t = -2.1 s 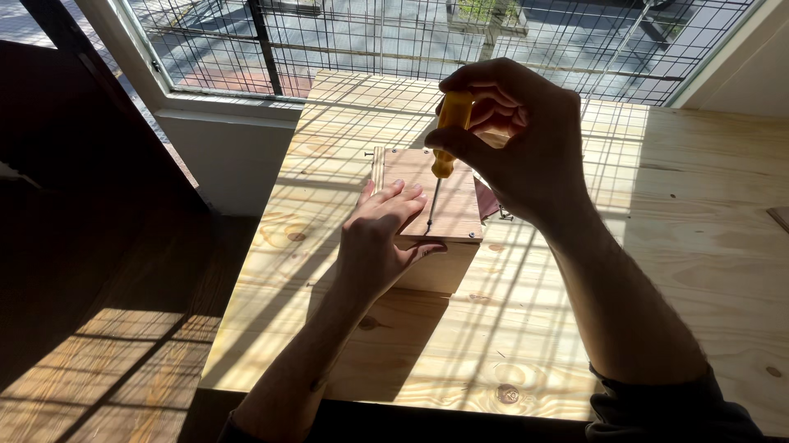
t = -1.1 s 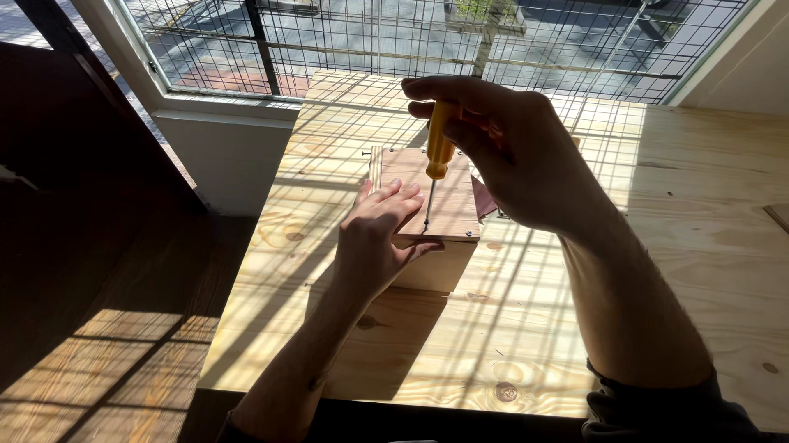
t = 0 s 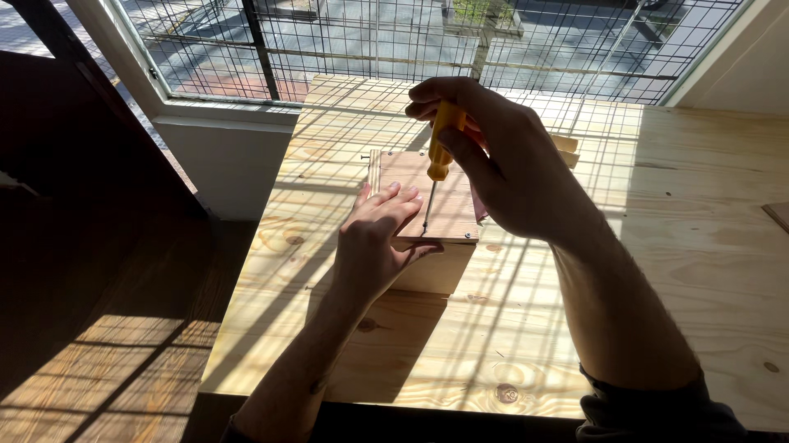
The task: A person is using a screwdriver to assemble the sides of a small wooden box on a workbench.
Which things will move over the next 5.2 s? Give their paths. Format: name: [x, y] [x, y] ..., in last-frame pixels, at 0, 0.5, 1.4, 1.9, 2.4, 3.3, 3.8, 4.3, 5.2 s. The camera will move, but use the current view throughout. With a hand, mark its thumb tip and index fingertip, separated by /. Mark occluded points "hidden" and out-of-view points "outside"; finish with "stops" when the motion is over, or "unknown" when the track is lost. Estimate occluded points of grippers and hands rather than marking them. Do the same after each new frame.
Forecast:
yellow-handled screwdriver: [439, 166] [436, 171] [435, 171] [435, 171] [428, 170] [427, 171] [435, 187] [433, 175] [425, 176]
left hand: [443, 251]/[420, 204] [448, 258]/[420, 204] [467, 82]/[448, 142] [478, 69]/[471, 126] [447, 69]/[433, 107] [436, 70]/[458, 111] [467, 99]/[448, 141] [441, 60]/[454, 126] [441, 82]/[418, 123]
right hand: [448, 129]/[417, 97] [414, 156]/[431, 114] [426, 261]/[449, 186] [423, 252]/[447, 194] stops

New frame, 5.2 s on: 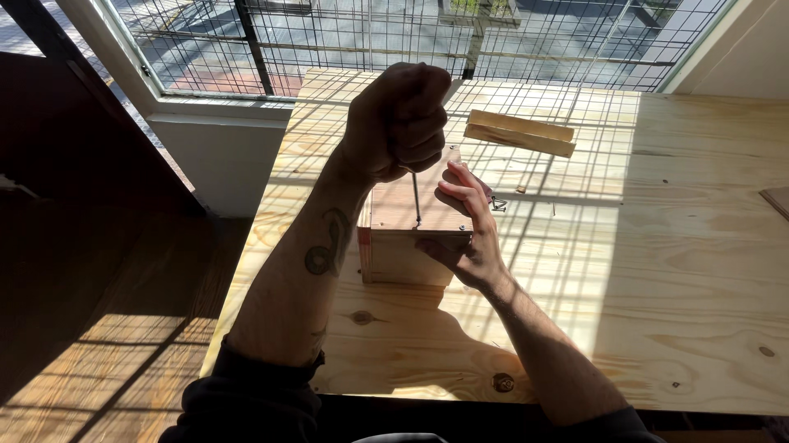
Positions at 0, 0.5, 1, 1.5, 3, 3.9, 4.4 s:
left hand: [424, 70]/[404, 113] [430, 62]/[431, 103] [455, 47]/[475, 103] [436, 60]/[412, 116] [408, 44]/[418, 109] [424, 61]/[445, 108] [382, 60]/[375, 121]

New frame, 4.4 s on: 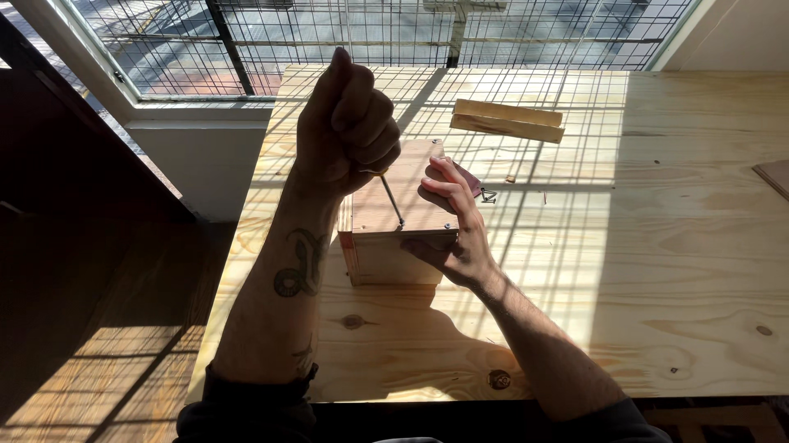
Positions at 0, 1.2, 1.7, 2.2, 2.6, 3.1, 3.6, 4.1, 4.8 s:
yellow-handled screwdriver: [378, 169] hidden [398, 171] [403, 162] [404, 177] [388, 167] [401, 184] [402, 180] [405, 174]
left hand: [344, 55]/[343, 122] [396, 66]/[413, 112] [406, 77]/[403, 112] [405, 43]/[402, 103] [389, 70]/[394, 127] [362, 67]/[381, 118] [390, 87]/[385, 152] [414, 87]/[444, 135] [421, 67]/[400, 120]

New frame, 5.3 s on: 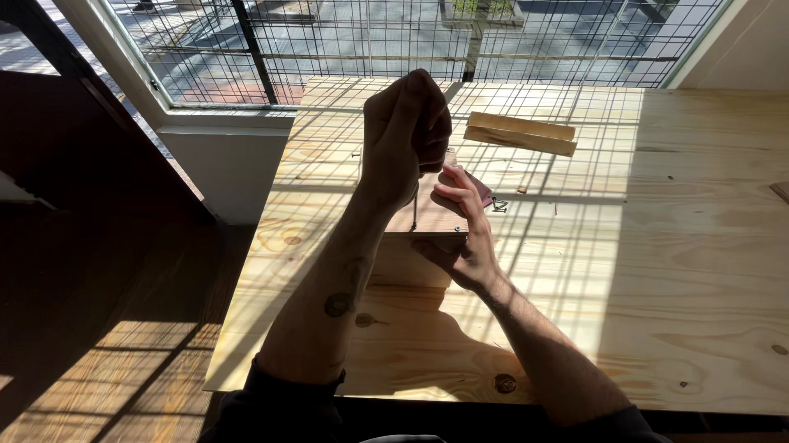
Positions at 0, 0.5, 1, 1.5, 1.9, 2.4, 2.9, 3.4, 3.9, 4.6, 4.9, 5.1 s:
yellow-handled screwdriver: [417, 171] [431, 171] [415, 187] [411, 178] [407, 170] [398, 177] [486, 273] [561, 210] [513, 220] [514, 216] [523, 210] [547, 209]
small dark screw: hidden hidden hidden hidden hidden hidden hidden hidden hidden hidden [510, 203] [523, 190]
left hand: [420, 77]/[424, 124] [455, 98]/[478, 126] [434, 111]/[411, 149] [430, 88]/[449, 128] [415, 82]/[404, 116] [393, 164]/[415, 137] [499, 330]/[487, 330] [336, 235]/[320, 184] [345, 247]/[344, 179] [345, 257]/[343, 183] [363, 261]/[347, 201] [368, 245]/[359, 214]
right hand: [413, 244]/[434, 190] [412, 243]/[433, 191] [412, 245]/[435, 192] [409, 250]/[434, 192] [407, 249]/[431, 193] [411, 261]/[429, 189] [526, 261]/[470, 283] [550, 199]/[542, 204] [505, 225]/[505, 213] [504, 219]/[507, 217] [512, 202]/[514, 203] [531, 191]/[528, 189]

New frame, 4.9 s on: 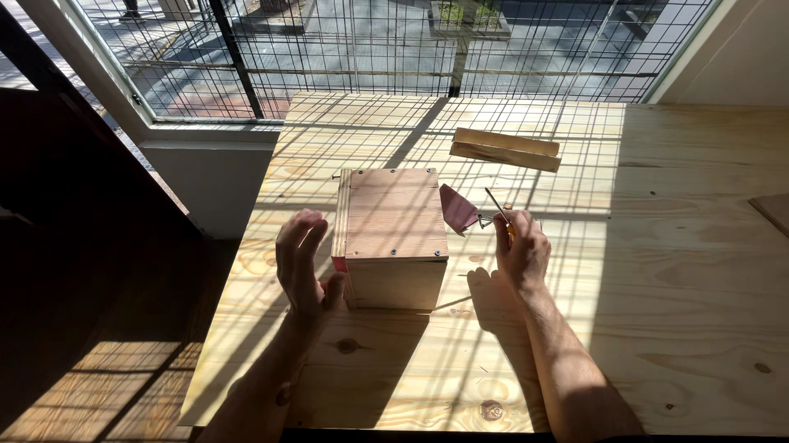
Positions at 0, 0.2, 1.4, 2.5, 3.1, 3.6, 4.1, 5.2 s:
yellow-handled screwdriver: [509, 225] [532, 226] [437, 220] [451, 192] [442, 188] [420, 172] [397, 219] [324, 196]
small dark screw: [496, 219] [508, 208] [308, 175] hidden hidden [361, 246] hidden [356, 243]
left hand: [343, 285]/[326, 222] [348, 268]/[338, 236] [298, 169]/[315, 173] [380, 245]/[376, 234] [380, 249]/[379, 231] [388, 195]/[385, 166] [408, 219]/[389, 168] [335, 170]/[309, 112]
right hand: [498, 218]/[500, 218] [516, 208]/[513, 206] [416, 264]/[421, 223] [456, 217]/[439, 189] [450, 207]/[424, 171] [432, 182]/[445, 143] [385, 231]/[428, 182] [364, 247]/[372, 244]

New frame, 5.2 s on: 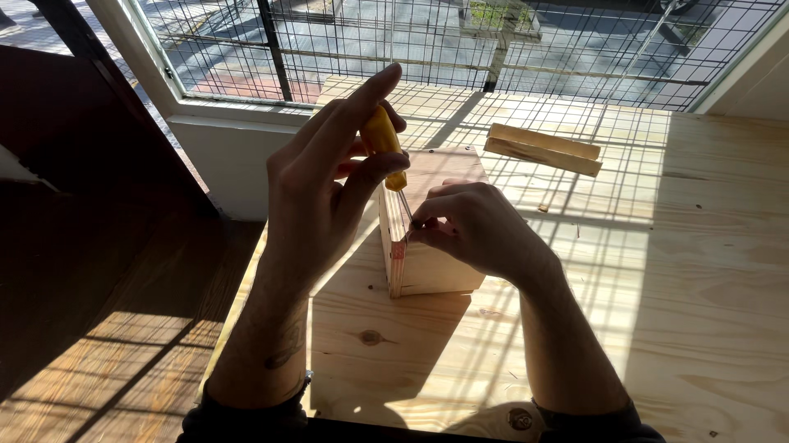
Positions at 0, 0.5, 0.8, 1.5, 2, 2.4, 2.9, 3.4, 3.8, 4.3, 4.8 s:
yellow-handled screwdriver: [393, 175] [398, 177] [397, 177] [411, 178] [415, 170] [415, 168] [413, 168] [404, 169] [393, 169] [400, 176] [385, 172]
left hand: [407, 147]/[391, 78] [405, 149]/[396, 83] [405, 150]/[394, 83] [444, 178]/[415, 88] [427, 151]/[420, 92] [407, 139]/[413, 81] [431, 146]/[419, 83] [432, 153]/[406, 86] [380, 148]/[385, 92] [434, 161]/[391, 106] [415, 143]/[381, 94]
right hand: [407, 237]/[415, 235] [407, 237]/[420, 235] [407, 237]/[421, 235] [405, 241]/[423, 237] [455, 191]/[445, 176] [449, 185]/[435, 157] [439, 197]/[425, 173] stops

